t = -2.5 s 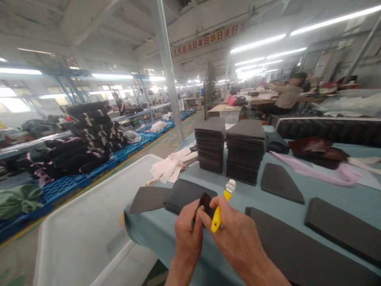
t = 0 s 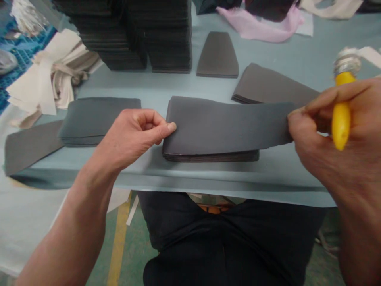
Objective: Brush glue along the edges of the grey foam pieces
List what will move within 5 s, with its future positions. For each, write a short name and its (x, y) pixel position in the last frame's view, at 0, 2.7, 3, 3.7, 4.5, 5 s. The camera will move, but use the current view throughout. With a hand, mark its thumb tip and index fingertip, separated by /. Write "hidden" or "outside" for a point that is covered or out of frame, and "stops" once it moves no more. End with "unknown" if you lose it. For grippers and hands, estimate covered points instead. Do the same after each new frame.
yellow-handled glue brush: (344, 99) (373, 113) outside (331, 59) (330, 52) outside
dark green-grey fabric panel: (226, 127) (197, 132) stops
right hand: (293, 117)/(313, 115) (333, 113)/(337, 119) outside/(350, 85) (312, 46)/(301, 69) (296, 47)/(297, 73) (363, 53)/(356, 78)

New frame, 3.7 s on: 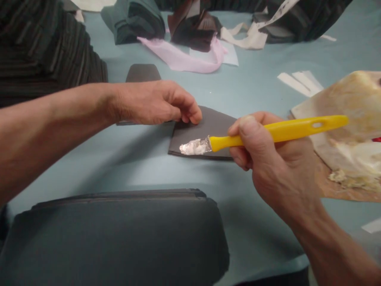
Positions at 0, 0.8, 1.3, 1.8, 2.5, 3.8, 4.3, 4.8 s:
yellow-handled glue brush: (262, 135) (257, 131) (336, 129) (362, 125) (241, 61) (289, 85) (297, 66) (234, 74)
left hand: (182, 114)/(196, 124) (180, 114)/(197, 123) (196, 123)/(194, 128) (196, 127)/(193, 130) (180, 133)/(203, 137) unknown
right hand: (233, 115)/(231, 140) (212, 122)/(227, 145) (293, 116)/(294, 139) (335, 110)/(333, 130) (230, 30)/(225, 77) (260, 76)/(266, 100) (276, 48)/(272, 77) (220, 61)/(224, 81)

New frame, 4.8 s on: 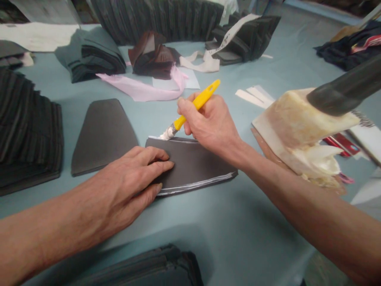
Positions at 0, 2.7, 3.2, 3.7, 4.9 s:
yellow-handled glue brush: (190, 110) (289, 126) (315, 172) outside (264, 197)
right hand: (175, 101)/(182, 119) (268, 114)/(273, 137) (285, 156)/(289, 176) (328, 162)/(325, 183) (230, 198)/(226, 198)

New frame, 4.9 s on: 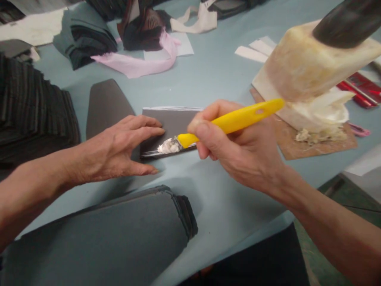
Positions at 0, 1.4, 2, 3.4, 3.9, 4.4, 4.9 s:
yellow-handled glue brush: (220, 127) (252, 122) (273, 116) hidden hidden hidden hidden
tapered grey foam piece: (179, 129) (179, 129) (179, 129) (136, 101) hidden hidden hidden
left hand: (157, 165)/(163, 133) (157, 156)/(161, 126) (157, 155)/(162, 127) (70, 140)/(60, 130) unknown
right hand: (182, 124)/(194, 138) (212, 123)/(220, 135) (230, 114)/(239, 133) unknown

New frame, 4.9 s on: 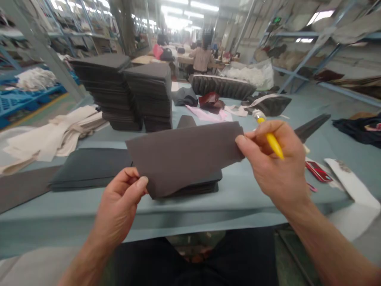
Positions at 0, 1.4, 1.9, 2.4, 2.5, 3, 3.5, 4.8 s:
yellow-handled glue brush: (268, 134) (240, 158) (239, 159) (239, 160) (238, 161) (234, 163) stops
tapered grey foam piece: (188, 156) (198, 165) (194, 167) (198, 165) (197, 166) (196, 166) stops
left hand: (152, 178)/(145, 179) (163, 171)/(162, 167) (164, 171)/(163, 169) (163, 171)/(163, 169) (162, 171)/(162, 170) (161, 173)/(162, 173) (162, 171)/(162, 174) (163, 173)/(162, 170)
right hand: (236, 141)/(251, 142) (223, 165)/(232, 165) unknown

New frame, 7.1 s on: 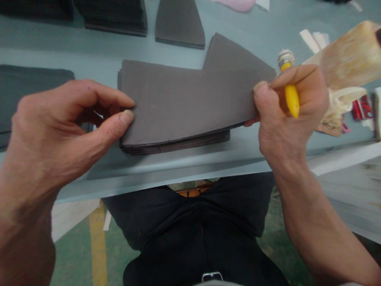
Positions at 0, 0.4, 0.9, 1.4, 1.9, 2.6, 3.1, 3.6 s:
yellow-handled glue brush: (289, 84) (294, 82) (316, 66) (292, 84) (289, 84) stops
left hand: (130, 119)/(129, 108) (127, 116)/(130, 107) (124, 114)/(127, 106) (124, 113)/(127, 102) (121, 113)/(120, 94) (119, 115)/(126, 97) (131, 139)/(138, 104) (139, 143)/(149, 123)
right hand: (257, 84)/(274, 94) (258, 79)/(275, 90) (272, 70)/(294, 79) (257, 89)/(272, 91) (253, 91)/(266, 93) stops

